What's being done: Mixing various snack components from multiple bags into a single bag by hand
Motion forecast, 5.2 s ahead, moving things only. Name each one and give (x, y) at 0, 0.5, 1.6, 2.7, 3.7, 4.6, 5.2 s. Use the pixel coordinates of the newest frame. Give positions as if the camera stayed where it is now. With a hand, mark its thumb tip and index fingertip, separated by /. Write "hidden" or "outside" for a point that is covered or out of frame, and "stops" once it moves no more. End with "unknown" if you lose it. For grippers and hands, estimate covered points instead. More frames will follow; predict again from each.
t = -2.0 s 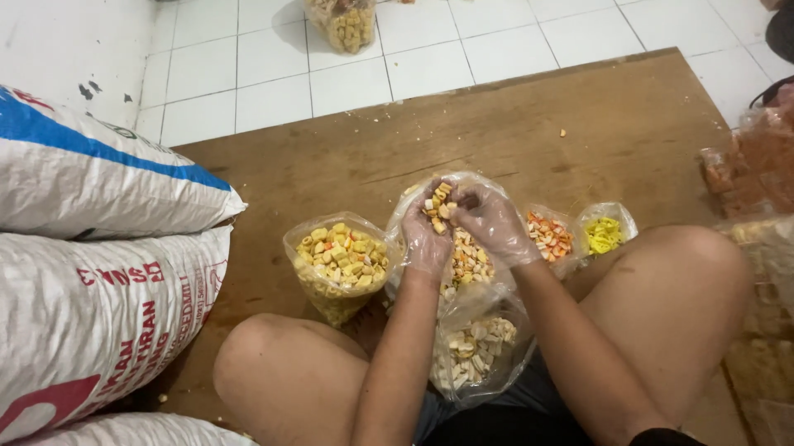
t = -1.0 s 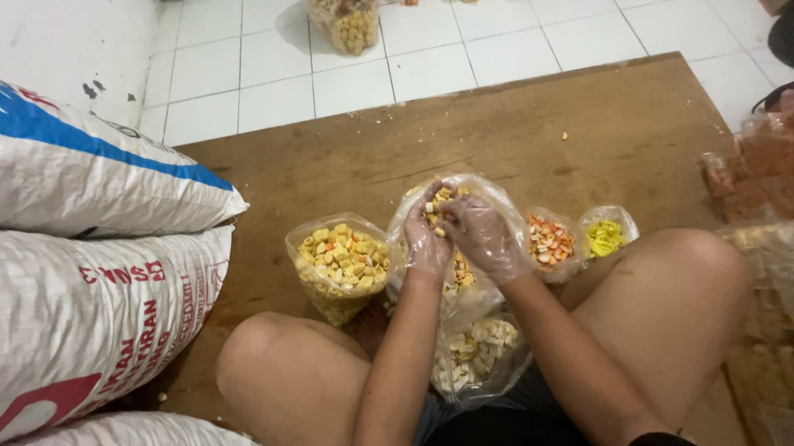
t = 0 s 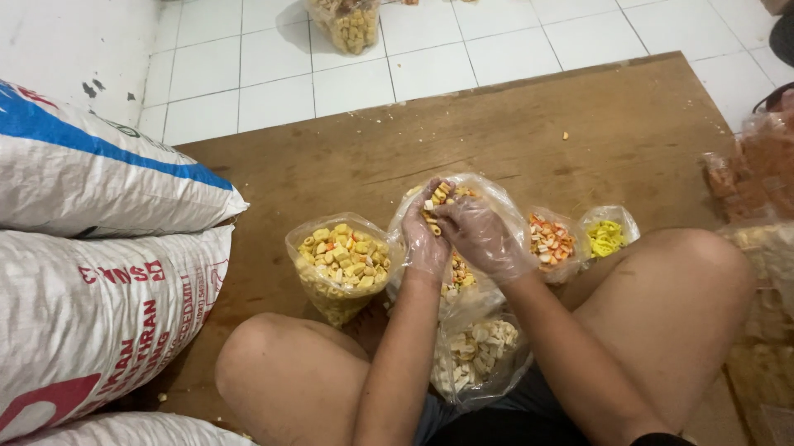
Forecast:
handful of mixed snack pieces: (437, 206) (440, 207) (438, 207) (450, 206) (442, 221) (431, 219) (424, 214)
left hand: (425, 200)/(438, 185) (431, 198)/(442, 185) (428, 203)/(439, 185) (438, 197)/(452, 182) (435, 201)/(442, 196) (432, 202)/(443, 193) (406, 197)/(423, 180)
right hand: (442, 228)/(438, 218) (439, 229)/(433, 215) (442, 213)/(440, 201) (468, 210)/(468, 190) (447, 225)/(442, 210) (429, 229)/(428, 216) (447, 188)/(449, 172)

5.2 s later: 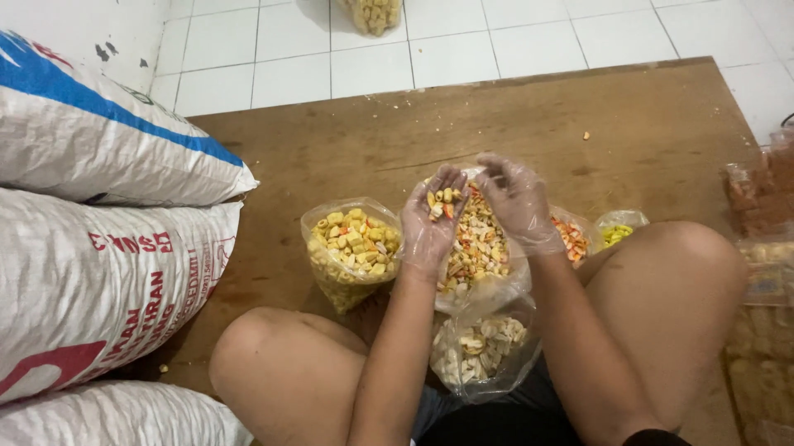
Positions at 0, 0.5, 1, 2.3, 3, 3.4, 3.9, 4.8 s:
handful of mixed snack pieces: (443, 203) (443, 199) (440, 199) (448, 203) (457, 198) (462, 214) (461, 212) (443, 199)
left hand: (427, 184)/(445, 168) (424, 182)/(444, 166) (422, 186)/(438, 169) (435, 188)/(451, 170) (439, 180)/(459, 164) (452, 189)/(476, 174) (450, 193)/(465, 179) (421, 180)/(447, 160)
right hand: (472, 178)/(475, 161) (440, 213)/(452, 185) (461, 200)/(466, 196) (461, 209)/(463, 190) (474, 209)/(473, 174) (466, 227)/(457, 205) (456, 222)/(451, 203) (447, 228)/(446, 206)

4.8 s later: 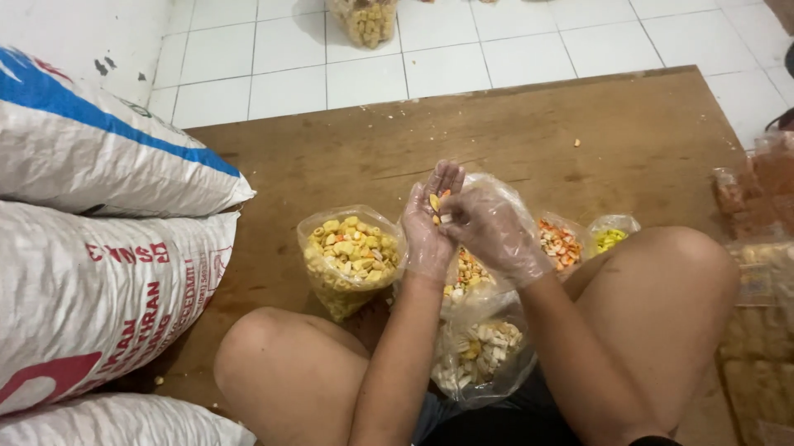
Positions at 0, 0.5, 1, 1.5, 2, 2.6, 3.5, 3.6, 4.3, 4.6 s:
left hand: (416, 188)/(441, 168) (415, 184)/(444, 164) (405, 186)/(434, 170) (405, 182)/(436, 169) (416, 180)/(433, 203) (392, 213)/(377, 229) (462, 267)/(455, 260) (450, 271)/(449, 256) (453, 270)/(441, 259) (450, 273)/(441, 265)
right hand: (442, 234)/(440, 213) (478, 201)/(478, 188) (481, 183)/(478, 174) (495, 180)/(485, 168) (497, 181)/(492, 173) (491, 188)/(488, 182) (513, 195)/(503, 187) (501, 227)/(490, 219) (465, 269)/(464, 243) (465, 273)/(467, 265)

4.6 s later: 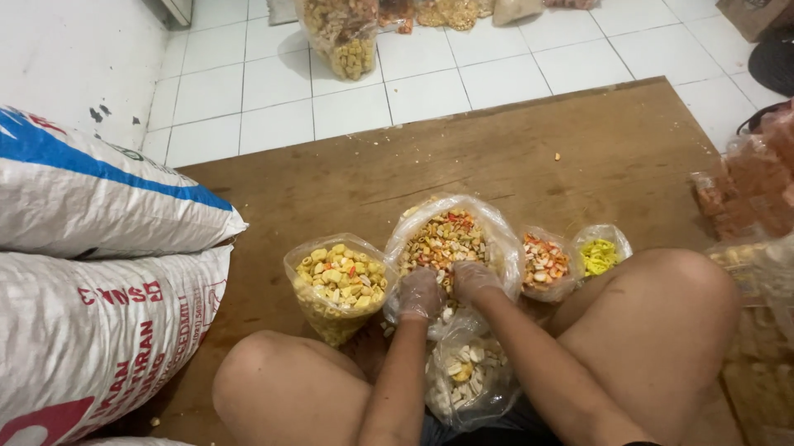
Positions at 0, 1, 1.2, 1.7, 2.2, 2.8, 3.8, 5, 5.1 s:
small bunch of pale snack pieces: hidden (463, 234) (465, 218) (464, 217) (467, 216) (476, 213) hidden hidden hidden
left hand: (441, 291)/(432, 284) (444, 251)/(447, 249) (422, 239)/(434, 239) (415, 218)/(431, 223) (437, 228)/(447, 236) (516, 312)/(469, 325) (451, 243)/(424, 281) (467, 230)/(444, 267) (456, 217)/(445, 254)
right hand: (456, 291)/(457, 282) (461, 224)/(461, 226) (475, 204)/(461, 206) (473, 223)/(464, 203) (472, 214)/(464, 199) (480, 211)/(472, 195) (469, 345)/(464, 342) (461, 348)/(456, 334) (454, 346)/(450, 330)

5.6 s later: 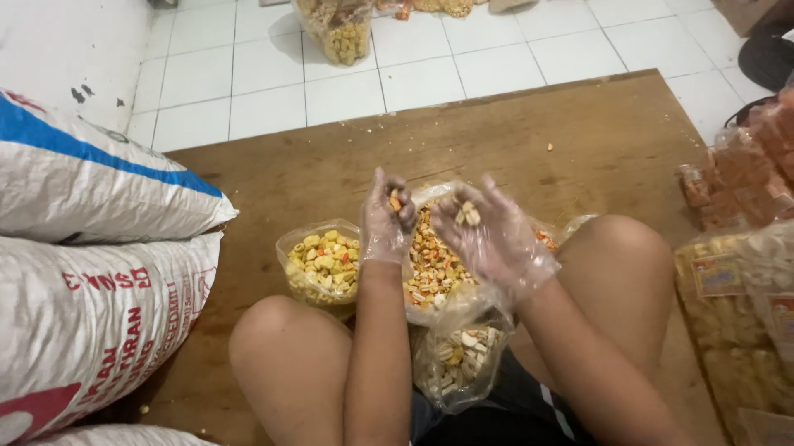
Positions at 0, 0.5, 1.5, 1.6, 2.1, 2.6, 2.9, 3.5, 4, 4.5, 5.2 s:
handful of yellow and orange snack pieces: (395, 201) (404, 199) (416, 194) (423, 193) (432, 202) (436, 194) (446, 202) (448, 213) (446, 221) (428, 211) (433, 214)
small bunch of pale snack pieces: (468, 214) (461, 185) hidden hidden hidden hidden hidden hidden hidden hidden hidden
left hand: (376, 169)/(400, 185) (377, 170)/(402, 175) (366, 174)/(415, 159) (371, 176)/(422, 160) (394, 180)/(441, 168) (384, 180)/(437, 159) (393, 185)/(450, 170) (401, 178)/(452, 192) (404, 187)/(456, 187) (378, 179)/(433, 166) (383, 182)/(438, 165)
right hand: (486, 183)/(458, 192) (471, 183)/(449, 162) (457, 217)/(457, 202) (452, 204)/(459, 183) (433, 207)/(429, 192) (464, 172)/(461, 166) (459, 197)/(454, 184) (457, 213)/(446, 197) (454, 208)/(455, 193) (464, 272)/(453, 268) (518, 222)/(516, 195)

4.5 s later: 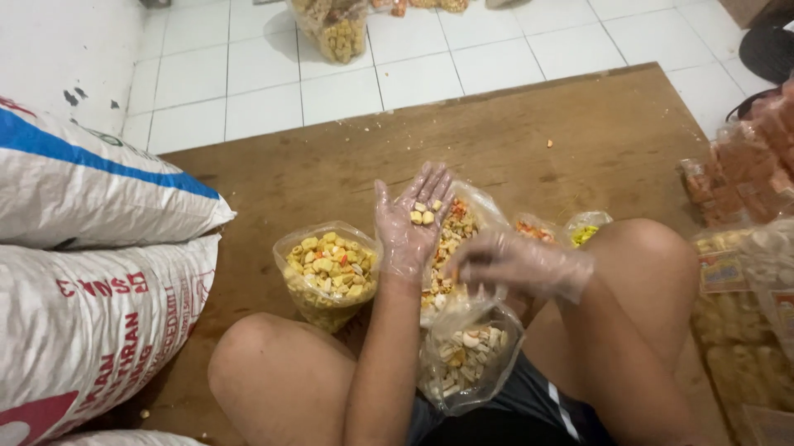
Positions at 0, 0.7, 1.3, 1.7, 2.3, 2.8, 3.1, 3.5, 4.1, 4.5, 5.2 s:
handful of yellow and orange snack pieces: (424, 213) (429, 216) (442, 226) (444, 225) hidden hidden hidden hidden hidden hidden hidden
left hand: (372, 181)/(429, 167) (377, 184)/(433, 166) (399, 192)/(460, 177) (393, 197)/(447, 182) (392, 182)/(417, 189) (369, 224)/(357, 242) (381, 217)/(367, 235) (438, 272)/(435, 269) (439, 298)/(429, 289) (437, 295)/(430, 292) (441, 288)/(436, 288)
right hand: (461, 275)/(450, 271) (516, 222)/(513, 195) (444, 224)/(435, 210) (449, 209)/(444, 194) (468, 274)/(464, 264) (472, 279)/(465, 264) (463, 275)/(461, 257) (440, 283)/(443, 260) (451, 291)/(458, 281) (459, 285)/(464, 283) (452, 284)/(454, 275)

